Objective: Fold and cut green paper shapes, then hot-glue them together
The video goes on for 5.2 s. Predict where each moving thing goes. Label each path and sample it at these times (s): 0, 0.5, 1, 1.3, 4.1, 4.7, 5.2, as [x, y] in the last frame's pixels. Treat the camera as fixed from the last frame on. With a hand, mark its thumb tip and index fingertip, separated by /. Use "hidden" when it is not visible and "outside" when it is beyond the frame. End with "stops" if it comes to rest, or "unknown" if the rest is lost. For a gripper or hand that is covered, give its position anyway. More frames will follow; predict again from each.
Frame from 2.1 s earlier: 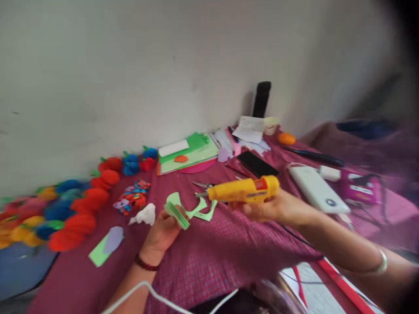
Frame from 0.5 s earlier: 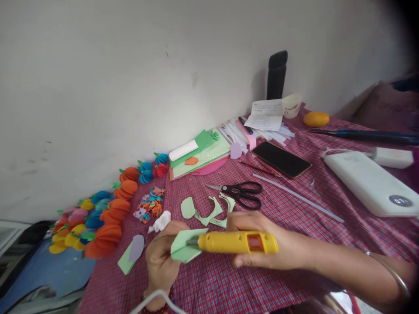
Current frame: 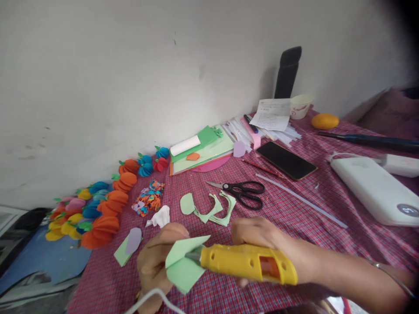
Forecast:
yellow hot glue gun: [246, 263] [249, 261] [246, 259] [248, 257] [241, 234] stops
folded green paper shapes: [184, 264] [184, 266] [181, 267] [186, 266] [186, 250] [187, 250] [187, 253]
left hand: [186, 258]/[191, 254] [189, 260]/[189, 262] [179, 266]/[184, 267] [188, 263]/[190, 268] [185, 247]/[187, 250] [187, 245]/[186, 254] [185, 251]/[185, 253]
right hand: [236, 293]/[244, 263] [240, 295]/[246, 262] [238, 291]/[246, 262] [242, 295]/[245, 259] [249, 270]/[230, 252] [248, 273]/[224, 255] [246, 270]/[227, 251]

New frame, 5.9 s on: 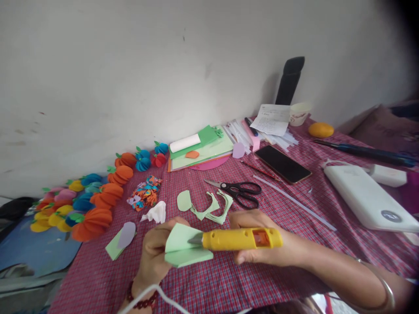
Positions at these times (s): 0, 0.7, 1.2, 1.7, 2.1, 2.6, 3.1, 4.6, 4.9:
yellow hot glue gun: [241, 239] [239, 247] [240, 242] [244, 228] [244, 219] [234, 228] [234, 230] [223, 226] [223, 231]
folded green paper shapes: [184, 247] [185, 252] [187, 249] [188, 250] [181, 228] [182, 236] [182, 236] [201, 255] [208, 253]
left hand: [186, 250]/[188, 257] [184, 252]/[186, 261] [187, 253]/[190, 259] [185, 253]/[186, 252] [181, 236]/[180, 234] [183, 238]/[184, 243] [182, 240]/[183, 245] [195, 252]/[196, 250] [200, 255]/[204, 245]
right hand: [238, 270]/[243, 247] [238, 283]/[243, 251] [237, 276]/[244, 248] [241, 257]/[241, 238] [248, 245]/[233, 236] [244, 250]/[242, 250] [244, 255]/[240, 252] [230, 287]/[211, 245] [234, 301]/[199, 247]

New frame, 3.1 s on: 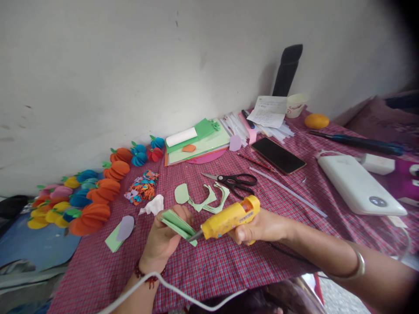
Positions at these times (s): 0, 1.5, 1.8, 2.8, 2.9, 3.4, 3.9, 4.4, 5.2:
yellow hot glue gun: [230, 218] [219, 215] [219, 219] [216, 219] [216, 220] [216, 220] [221, 217] [218, 222] [215, 222]
folded green paper shapes: [179, 226] [198, 243] [204, 241] [208, 244] stops
left hand: [179, 229]/[180, 234] [193, 241]/[193, 238] [198, 243]/[201, 234] [199, 245]/[200, 231] [198, 244]/[200, 229] [198, 243]/[201, 231] [207, 248]/[205, 241] [208, 246]/[205, 241] [203, 238]/[206, 238]
right hand: [239, 240]/[236, 238] [225, 269]/[207, 233] [229, 281]/[196, 235] [229, 275]/[205, 242] [229, 276]/[206, 242] [229, 275]/[212, 244] [230, 269]/[204, 232] [227, 278]/[209, 236] [220, 267]/[207, 231]

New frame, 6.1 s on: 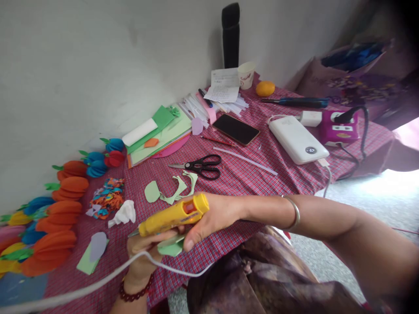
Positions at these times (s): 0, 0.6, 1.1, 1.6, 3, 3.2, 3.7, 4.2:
yellow hot glue gun: [173, 215] [173, 216] [179, 210] [180, 204] [190, 197] [188, 211] [189, 218] [192, 237]
folded green paper shapes: [172, 247] [172, 250] [173, 234] [164, 237] [149, 229] [141, 229] [134, 224] [134, 238]
right hand: [188, 270]/[159, 240] [187, 266]/[168, 243] [178, 235]/[186, 215] [179, 232]/[183, 211] [179, 220]/[189, 208] [181, 234]/[196, 219] [182, 236]/[192, 222] [184, 236]/[198, 232]

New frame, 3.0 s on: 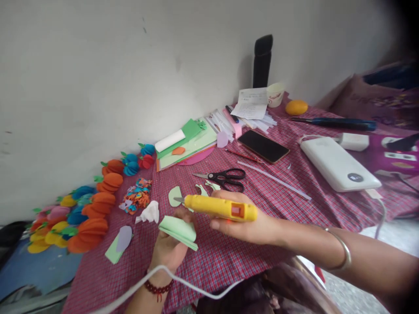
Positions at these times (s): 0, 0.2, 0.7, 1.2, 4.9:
yellow hot glue gun: [219, 208] [217, 221] [217, 228] [220, 247] [220, 238]
folded green paper shapes: [178, 231] [171, 229] [165, 223] [164, 236] hidden
left hand: [180, 234]/[181, 219] [174, 231]/[177, 215] [174, 229]/[169, 226] [168, 234]/[168, 232] unknown
right hand: [209, 228]/[218, 218] [211, 242]/[224, 230] [210, 244]/[219, 232] [214, 245]/[226, 244] [215, 233]/[225, 235]

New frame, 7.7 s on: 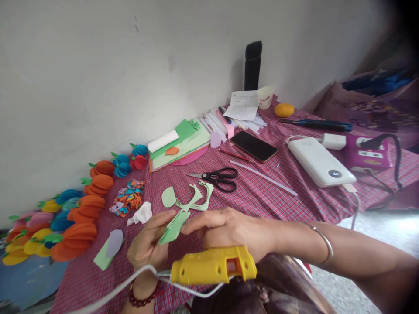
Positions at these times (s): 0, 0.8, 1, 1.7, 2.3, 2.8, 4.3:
yellow hot glue gun: [212, 267] [209, 258] [210, 257] [209, 228] [205, 219] [207, 227] [210, 232]
folded green paper shapes: [174, 228] [175, 224] [181, 224] [179, 219] [168, 227] [169, 221] hidden
right hand: [214, 272]/[208, 260] [213, 266]/[212, 256] [214, 271]/[213, 259] [214, 263]/[185, 240] [199, 243]/[192, 232] [197, 251]/[209, 235] [199, 251]/[210, 235]

